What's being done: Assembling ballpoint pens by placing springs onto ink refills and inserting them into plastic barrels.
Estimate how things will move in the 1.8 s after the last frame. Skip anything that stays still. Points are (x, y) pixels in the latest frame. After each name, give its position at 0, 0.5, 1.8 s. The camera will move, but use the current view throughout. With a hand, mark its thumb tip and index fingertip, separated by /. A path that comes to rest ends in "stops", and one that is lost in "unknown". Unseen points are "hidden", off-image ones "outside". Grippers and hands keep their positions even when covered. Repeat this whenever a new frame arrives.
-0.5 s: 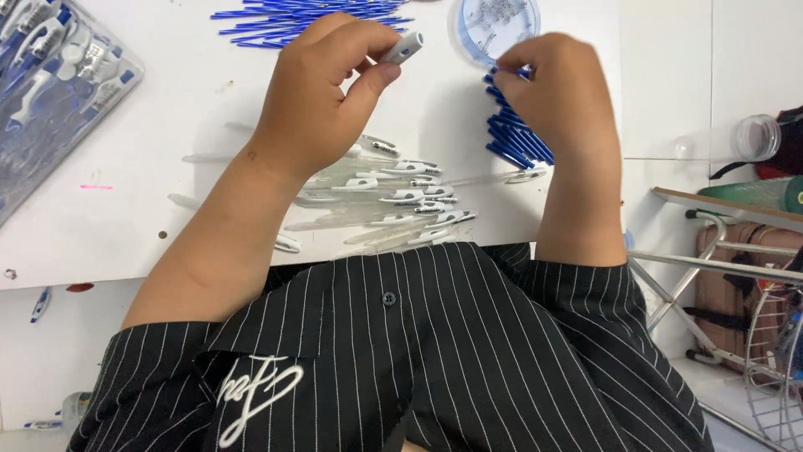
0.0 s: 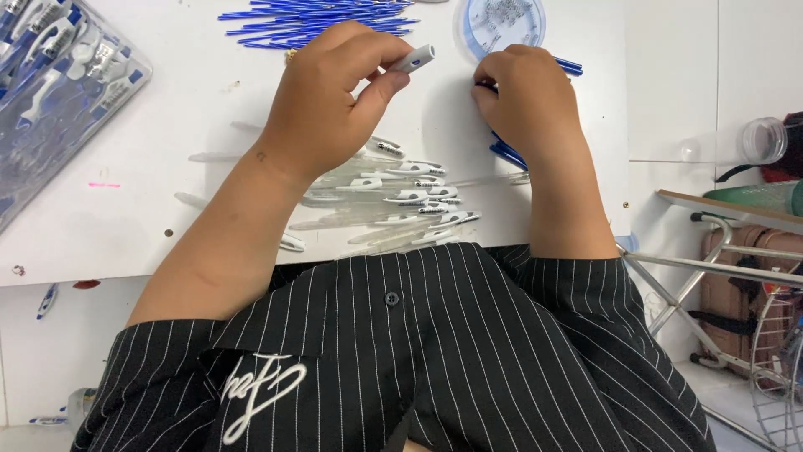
clear pen barrel with white top: (408, 62) (408, 66) (427, 72)
short blue pen plunger: (487, 84) (460, 73) (466, 55)
left hand: (397, 74)/(409, 66) (399, 77)/(412, 69) (403, 95)/(424, 80)
right hand: (485, 87)/(484, 87) (462, 82)/(460, 76) (477, 37)/(471, 50)

